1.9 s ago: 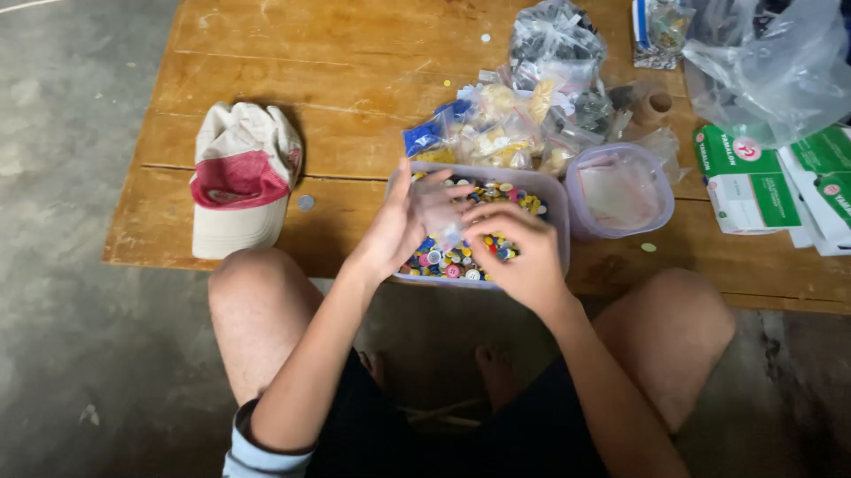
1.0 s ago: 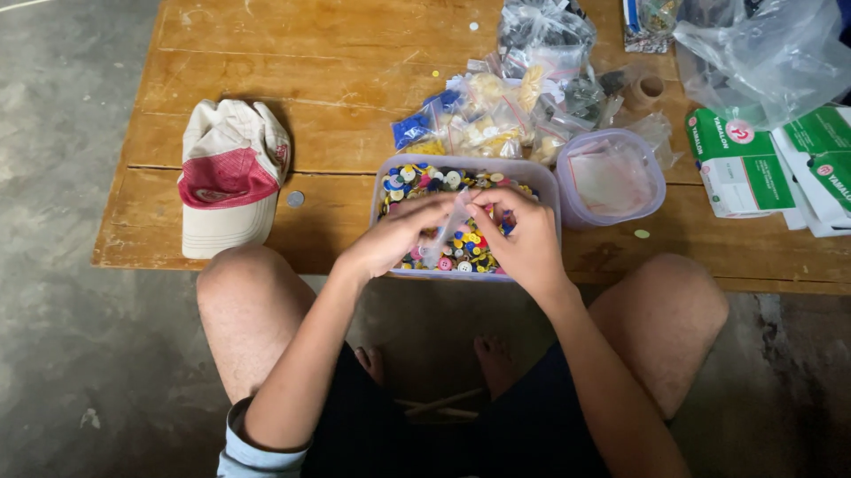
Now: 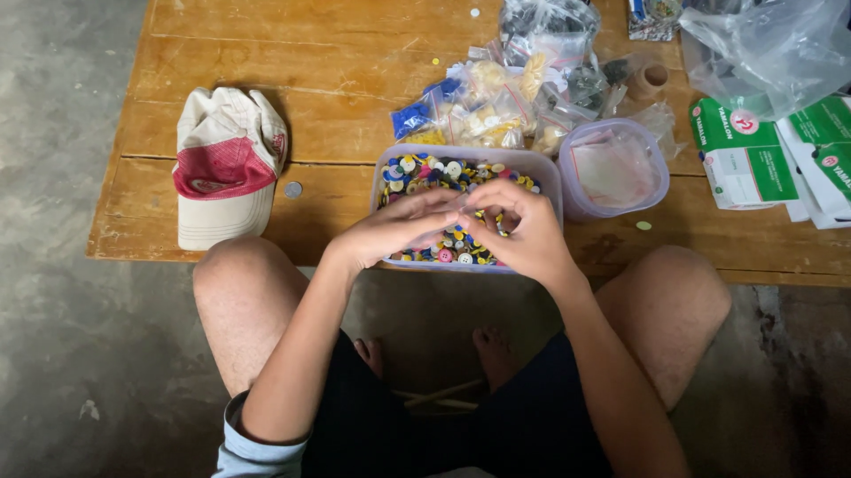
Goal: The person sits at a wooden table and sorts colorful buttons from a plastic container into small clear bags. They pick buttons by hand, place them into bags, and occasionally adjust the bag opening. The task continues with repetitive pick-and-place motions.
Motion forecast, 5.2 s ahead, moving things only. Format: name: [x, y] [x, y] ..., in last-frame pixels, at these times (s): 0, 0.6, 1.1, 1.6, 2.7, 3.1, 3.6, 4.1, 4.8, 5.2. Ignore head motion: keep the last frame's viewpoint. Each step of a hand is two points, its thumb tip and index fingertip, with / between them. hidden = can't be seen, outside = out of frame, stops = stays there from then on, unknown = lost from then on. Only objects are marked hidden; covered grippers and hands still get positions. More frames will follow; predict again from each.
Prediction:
small clear zip bag: [439, 222] [426, 191] [440, 207] [443, 212] [445, 214] [445, 213] [444, 212] [445, 213] [413, 189] [413, 195]
yellow button: hidden hidden hidden [471, 222] [470, 205] [470, 205] [468, 204] [470, 202] [420, 221] [422, 220]
left hand: [455, 216]/[469, 205] [456, 202]/[446, 168] [457, 212]/[462, 189] [453, 228]/[455, 200] [456, 232]/[464, 200] [457, 230]/[463, 198] [457, 229]/[464, 196] [460, 227]/[467, 196] [398, 158]/[417, 151] [394, 161]/[427, 161]
right hand: [465, 221]/[468, 202] [474, 238]/[465, 226] [482, 232]/[472, 220] [473, 228]/[469, 223] [474, 208]/[467, 197] [475, 208]/[467, 196] [474, 207]/[466, 197] [482, 203]/[474, 183] [479, 215]/[466, 203] [474, 216]/[475, 211]

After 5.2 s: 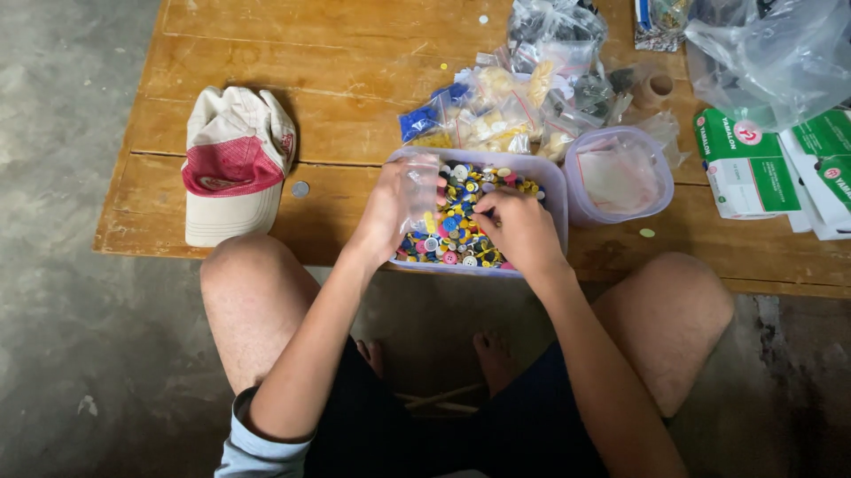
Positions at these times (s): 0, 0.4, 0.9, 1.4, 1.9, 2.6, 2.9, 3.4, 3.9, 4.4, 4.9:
small clear zip bag: [420, 195] [417, 187] [440, 208] [438, 202] [435, 202] [446, 203] [424, 183] [414, 176] [434, 183] [431, 180] [438, 184]
left hand: [403, 162]/[435, 163] [419, 166]/[439, 161] [442, 226]/[446, 208] [442, 218]/[445, 200] [459, 190]/[463, 196] [476, 212]/[469, 182] [424, 158]/[437, 161] [445, 168]/[436, 164] [457, 187]/[443, 166] [454, 186]/[438, 156] [456, 193]/[444, 163]
right hand: [480, 218]/[481, 213] [491, 201]/[490, 195] [479, 209]/[464, 202] [465, 215]/[461, 209] [477, 189]/[473, 186] [478, 189]/[468, 186] [486, 200]/[473, 187] [484, 186]/[479, 182] [480, 207]/[474, 203] [468, 207]/[465, 207] [466, 204]/[462, 204]

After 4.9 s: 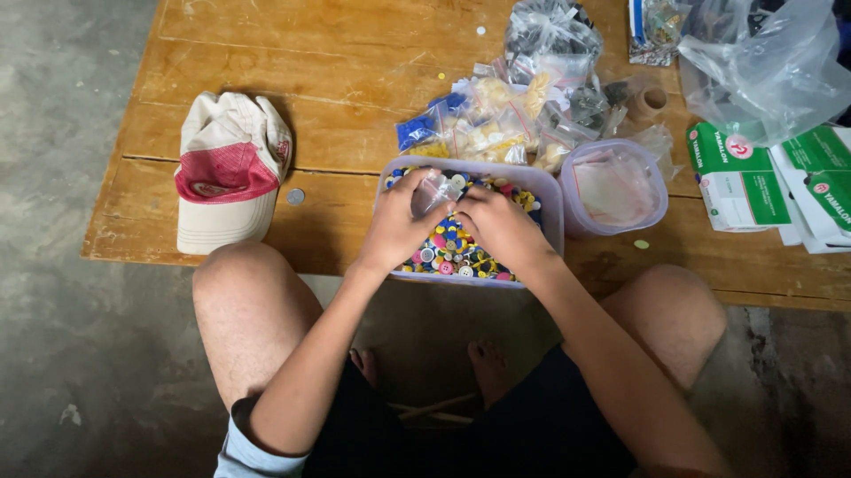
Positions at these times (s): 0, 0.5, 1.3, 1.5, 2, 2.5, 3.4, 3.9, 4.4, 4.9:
small clear zip bag: [435, 194] [443, 202] [412, 188] [414, 188] [405, 178] [443, 203] [427, 185] [438, 196] [401, 176] [433, 186]
left hand: [452, 203]/[440, 173] [457, 212]/[455, 178] [398, 154]/[433, 155] [398, 153]/[438, 159] [397, 151]/[419, 150] [464, 220]/[456, 182] [439, 196]/[430, 178] [461, 215]/[451, 173] [391, 140]/[421, 153] [429, 195]/[437, 173]
right hand: [462, 213]/[458, 213] [476, 188]/[464, 181] [486, 206]/[479, 203] [493, 230]/[490, 224] [488, 207]/[481, 205] [487, 192]/[478, 185] [447, 243]/[442, 231] [481, 184]/[475, 177] [449, 210]/[439, 199] [468, 198]/[464, 189]

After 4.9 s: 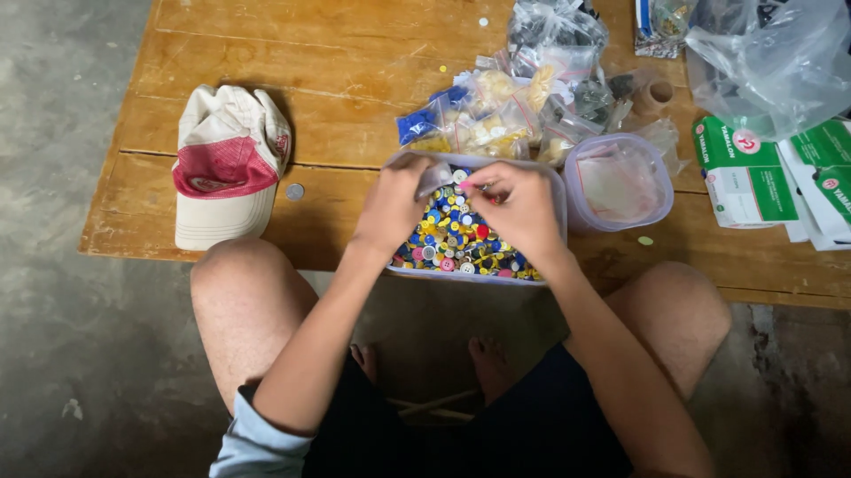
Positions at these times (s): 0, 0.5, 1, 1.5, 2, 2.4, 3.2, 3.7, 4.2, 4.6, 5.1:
small clear zip bag: [433, 179] [428, 181] [424, 185] [437, 193] [438, 193] [418, 178] [435, 192] [427, 188] [409, 182] [418, 184] [425, 190]
pink button: hidden hidden hidden hidden hidden hidden [509, 186] [510, 186] [511, 186] [473, 180] [460, 183]
left hand: [429, 189]/[438, 166] [432, 185]/[445, 176] [450, 189]/[452, 178] [465, 202]/[460, 200] [467, 194]/[463, 185] [439, 173]/[432, 170] [420, 191]/[428, 185] [426, 196]/[446, 176] [431, 179]/[436, 170] [450, 183]/[450, 172] [460, 196]/[454, 180]
right hand: [469, 192]/[465, 182] [480, 196]/[470, 181] [461, 194]/[457, 186] [476, 176]/[467, 171] [481, 178]/[456, 157] [488, 212]/[483, 203] [508, 205]/[506, 199] [496, 203]/[504, 194] [504, 196]/[506, 187] [474, 182]/[471, 181] [469, 186]/[464, 180]

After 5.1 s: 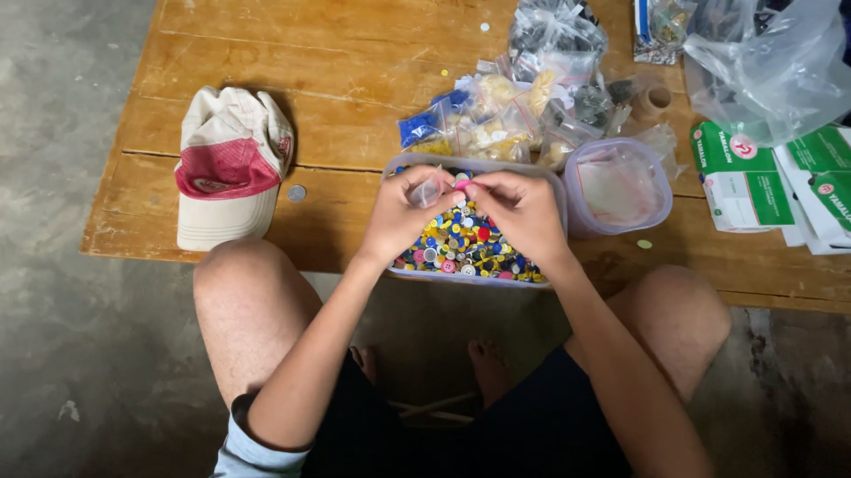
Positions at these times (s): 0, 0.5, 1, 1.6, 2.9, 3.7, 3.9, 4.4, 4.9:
small clear zip bag: [427, 193] [435, 210] [433, 210] [440, 214] [415, 191] [435, 248] [432, 250] [429, 226] [428, 244]
pink button: [461, 186] [448, 207] [449, 207] [446, 216] hidden hidden hidden hidden hidden
pink button: hidden hidden hidden hidden hidden hidden [452, 244] [467, 213] [460, 216]
left hand: [462, 199]/[456, 183] [462, 217]/[463, 209] [461, 220]/[462, 209] [469, 231]/[462, 226] [433, 201]/[439, 187] [429, 262]/[433, 252] [430, 270]/[432, 256] [428, 238]/[443, 227] [419, 252]/[428, 243]
right hand: [470, 189]/[466, 183] [464, 207]/[449, 199] [459, 211]/[449, 204] [456, 210]/[445, 202] [440, 238]/[433, 235] [452, 259]/[446, 262] [459, 239]/[452, 247] [474, 213]/[466, 206] [468, 219]/[459, 212]

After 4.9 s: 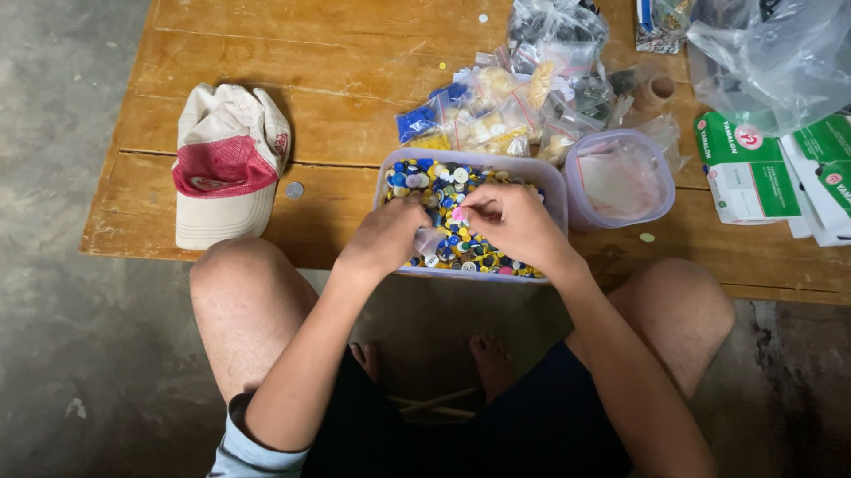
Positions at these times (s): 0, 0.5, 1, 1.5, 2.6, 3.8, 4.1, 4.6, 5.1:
small clear zip bag: [427, 240] [420, 199] [411, 192] [406, 185] [434, 218] [382, 161] [376, 159] [381, 162] [390, 166]
pink button: [459, 212] [456, 199] [457, 190] [457, 187] [435, 220] hidden hidden hidden hidden
left hand: [418, 249]/[427, 240] [451, 207]/[449, 197] [455, 195]/[453, 191] [464, 194]/[458, 193] [462, 233]/[438, 230] [361, 129]/[404, 120] [342, 126]/[397, 120] [347, 124]/[400, 126] [367, 129]/[408, 135]
right hand: [466, 215]/[457, 208] [467, 207]/[457, 196] [464, 201]/[455, 180] [465, 201]/[459, 187] [453, 218]/[442, 216] [408, 243]/[389, 241] [394, 257]/[387, 240] [399, 244]/[409, 242] [407, 234]/[400, 231]

